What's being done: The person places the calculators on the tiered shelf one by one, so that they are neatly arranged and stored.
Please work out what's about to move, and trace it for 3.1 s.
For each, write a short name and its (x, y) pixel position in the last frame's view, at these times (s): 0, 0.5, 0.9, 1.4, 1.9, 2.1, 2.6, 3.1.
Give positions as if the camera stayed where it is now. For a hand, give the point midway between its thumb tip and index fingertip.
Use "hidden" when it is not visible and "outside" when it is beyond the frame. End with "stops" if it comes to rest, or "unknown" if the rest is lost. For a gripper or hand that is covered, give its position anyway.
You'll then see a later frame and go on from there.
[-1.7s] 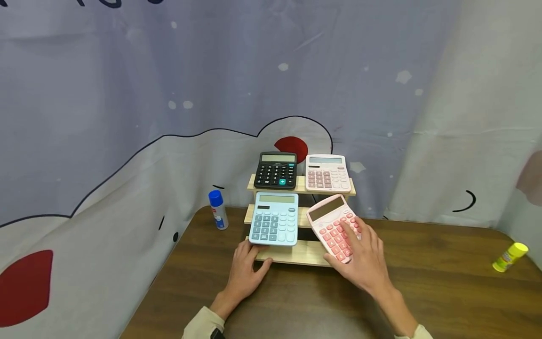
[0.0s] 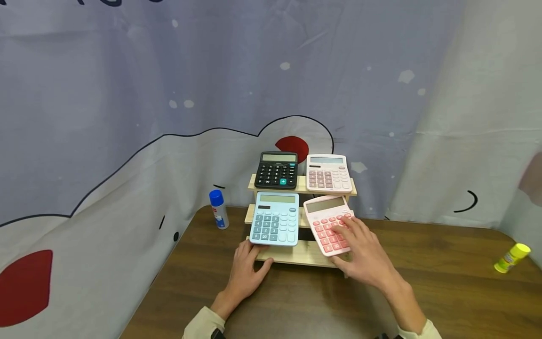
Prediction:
right hand: (329, 241) (320, 239) (316, 239) stops

